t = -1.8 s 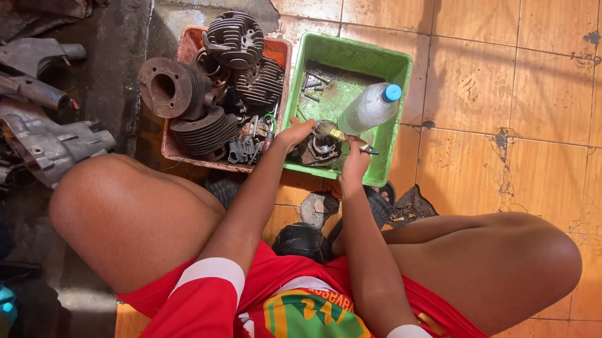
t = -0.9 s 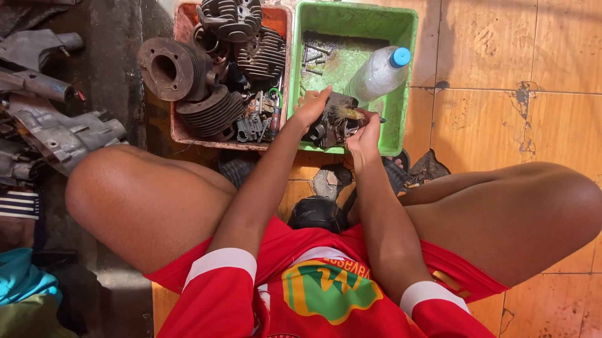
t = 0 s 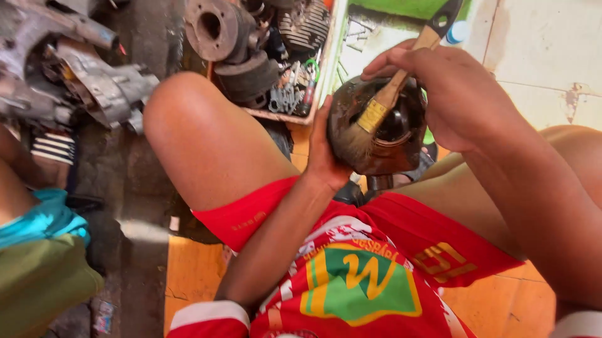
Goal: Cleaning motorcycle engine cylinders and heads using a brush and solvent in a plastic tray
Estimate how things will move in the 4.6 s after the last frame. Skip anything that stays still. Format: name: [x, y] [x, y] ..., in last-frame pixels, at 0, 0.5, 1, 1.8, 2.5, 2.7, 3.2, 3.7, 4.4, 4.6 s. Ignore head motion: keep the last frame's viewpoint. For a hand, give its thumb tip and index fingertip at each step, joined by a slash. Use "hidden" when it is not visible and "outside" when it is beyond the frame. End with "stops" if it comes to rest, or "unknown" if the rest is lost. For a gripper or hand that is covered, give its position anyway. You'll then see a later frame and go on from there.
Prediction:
dark finned engine cylinder: [376, 127] [359, 123] hidden hidden hidden hidden hidden hidden hidden hidden
wooden paintbrush with black tip: [397, 83] [519, 153] [435, 211] [453, 259] [512, 160] [508, 142] [502, 152] [509, 136] [521, 102] [514, 94]
left hand: [329, 99]/[359, 90] [316, 94]/[358, 83] unknown
right hand: [402, 53]/[376, 75] [588, 148]/[496, 121] [407, 190]/[415, 188] [423, 245]/[446, 256] [485, 147]/[483, 146] [481, 118]/[492, 119] [458, 137]/[477, 139] [488, 128]/[493, 134] [485, 94]/[488, 102] [482, 89]/[483, 93]

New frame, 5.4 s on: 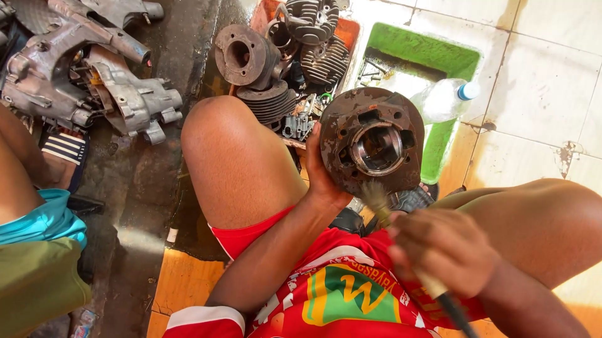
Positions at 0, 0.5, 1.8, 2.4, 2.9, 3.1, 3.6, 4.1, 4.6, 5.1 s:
dark finned engine cylinder: [372, 143] [372, 144] [379, 154] [381, 158] [378, 157] [379, 158] [379, 160] [377, 161] [382, 164] [375, 162]
wooden paintbrush with black tip: [414, 258] [442, 226] [393, 184] [435, 198] [419, 186] [403, 186] [406, 180] [483, 164] [502, 144] [505, 176]
left hand: [315, 126]/[348, 110] [320, 127]/[348, 113] [336, 134]/[365, 128] [333, 135]/[364, 128] [326, 136]/[362, 125] [326, 135]/[363, 124] [325, 138]/[361, 126] [325, 138]/[358, 127] [331, 140]/[363, 131] [327, 141]/[362, 131]
right hand: [404, 229]/[420, 250] [407, 212]/[414, 215] [361, 178]/[374, 176] [400, 195]/[410, 195] [408, 195]/[412, 179] [402, 186]/[405, 186] [401, 181]/[407, 180] [542, 165]/[522, 160] [549, 132]/[527, 138] [548, 162]/[530, 163]

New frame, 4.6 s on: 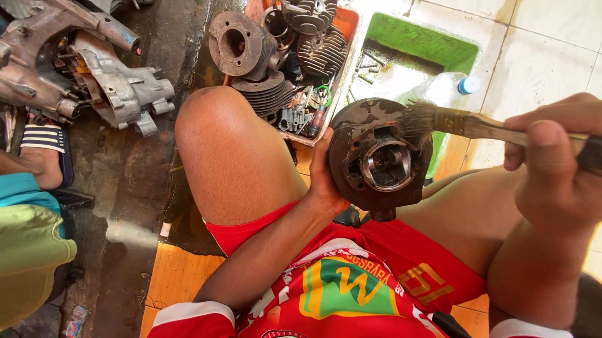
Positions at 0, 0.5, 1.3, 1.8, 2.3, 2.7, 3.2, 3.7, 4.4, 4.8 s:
dark finned engine cylinder: [380, 155] [372, 153] [381, 153] [381, 158] [380, 159] [392, 175] [390, 182] [392, 181] [383, 177] [385, 173]
wooden paintbrush with black tip: [503, 132] [505, 166] [492, 128] [503, 129] [501, 127] [483, 106] [463, 154] [496, 149] [396, 142] [446, 131]
left hand: [327, 131]/[360, 121] [323, 132]/[359, 121] [330, 130]/[364, 120] [330, 133]/[365, 125] [329, 135]/[366, 125] [341, 150]/[381, 143] [337, 145]/[378, 140] [340, 146]/[380, 141] [334, 141]/[369, 136] [331, 139]/[369, 134]
right hand: [552, 119]/[529, 126] [550, 151]/[532, 152] [493, 109]/[491, 125] [516, 101]/[513, 118] [549, 104]/[529, 120] [488, 98]/[488, 105] [446, 154]/[471, 161] [479, 142]/[499, 156] [393, 137]/[401, 144] [423, 125]/[435, 133]

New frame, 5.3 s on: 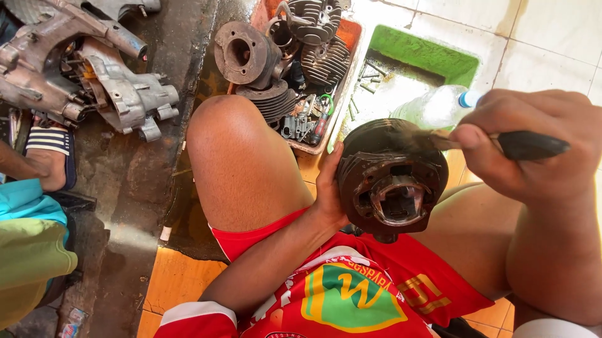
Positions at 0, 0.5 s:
wooden paintbrush with black tip: [466, 141] [464, 122]
right hand: [445, 125]/[463, 140] [450, 113]/[467, 125]

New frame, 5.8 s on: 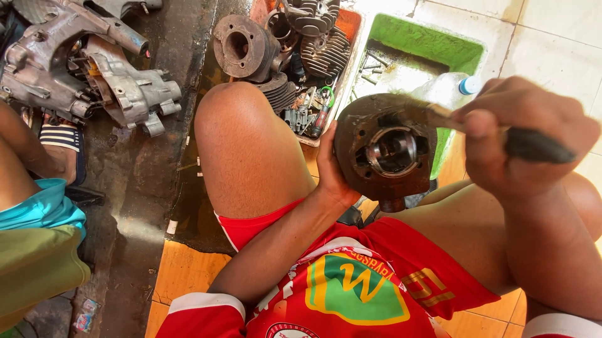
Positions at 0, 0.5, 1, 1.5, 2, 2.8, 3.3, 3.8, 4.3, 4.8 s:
dark finned engine cylinder: [386, 148] [383, 143] [381, 139] [381, 137] [371, 134] [416, 138] [395, 147] [386, 148] [363, 140] [369, 151]
wooden paintbrush with black tip: [475, 129] [401, 172] [403, 188] [441, 172] [414, 96] [367, 96] [361, 100] [411, 96] [513, 65] [485, 162]
left hand: [333, 123]/[364, 114] [332, 120]/[363, 117] [330, 117]/[359, 111] [330, 118]/[357, 109] [316, 109]/[343, 104] [367, 105]/[356, 93] [359, 129]/[341, 112] [359, 131]/[367, 121] [352, 127]/[363, 119] [349, 139]/[363, 133]
right hand: [465, 109]/[475, 124] [384, 180]/[400, 186] [392, 191]/[405, 196] [442, 168]/[453, 177] [429, 101]/[416, 88] [415, 116]/[397, 114] [423, 111]/[403, 103] [449, 100]/[425, 87] [575, 96]/[534, 57] [461, 165]/[482, 151]

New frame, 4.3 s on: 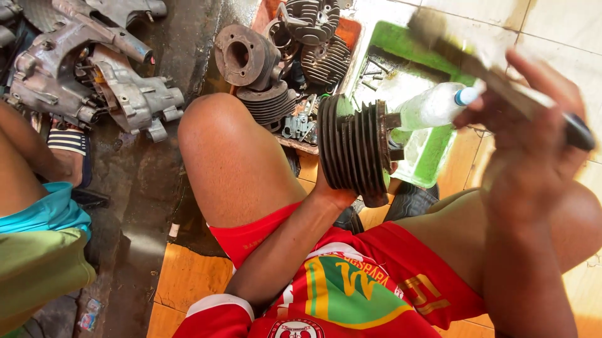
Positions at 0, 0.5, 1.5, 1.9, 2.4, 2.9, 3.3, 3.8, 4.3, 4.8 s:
dark finned engine cylinder: [357, 147] [364, 157] [364, 158] [366, 158] [347, 160] [341, 157] [342, 161] [360, 163] [363, 126] [354, 137]
wooden paintbrush with black tip: [494, 80] [471, 171] [454, 166] [453, 164] [418, 155] [394, 146] [397, 162] [443, 167] [473, 127] [451, 154]
left hand: [347, 135]/[358, 126] [345, 147]/[358, 140] [337, 146]/[361, 135] [338, 148]/[347, 139] [323, 156]/[331, 145] [318, 158]/[321, 142] [317, 159]/[321, 145] [329, 163]/[336, 152] [330, 134]/[341, 123] [325, 143]/[333, 134]
right hand: [549, 112]/[514, 72] [449, 174]/[468, 161] [422, 154]/[443, 147] [415, 159]/[430, 154] [387, 156]/[398, 151] [369, 152]/[376, 142] [367, 170]/[373, 156] [406, 169]/[416, 153] [445, 131]/[452, 111] [415, 156]/[428, 142]

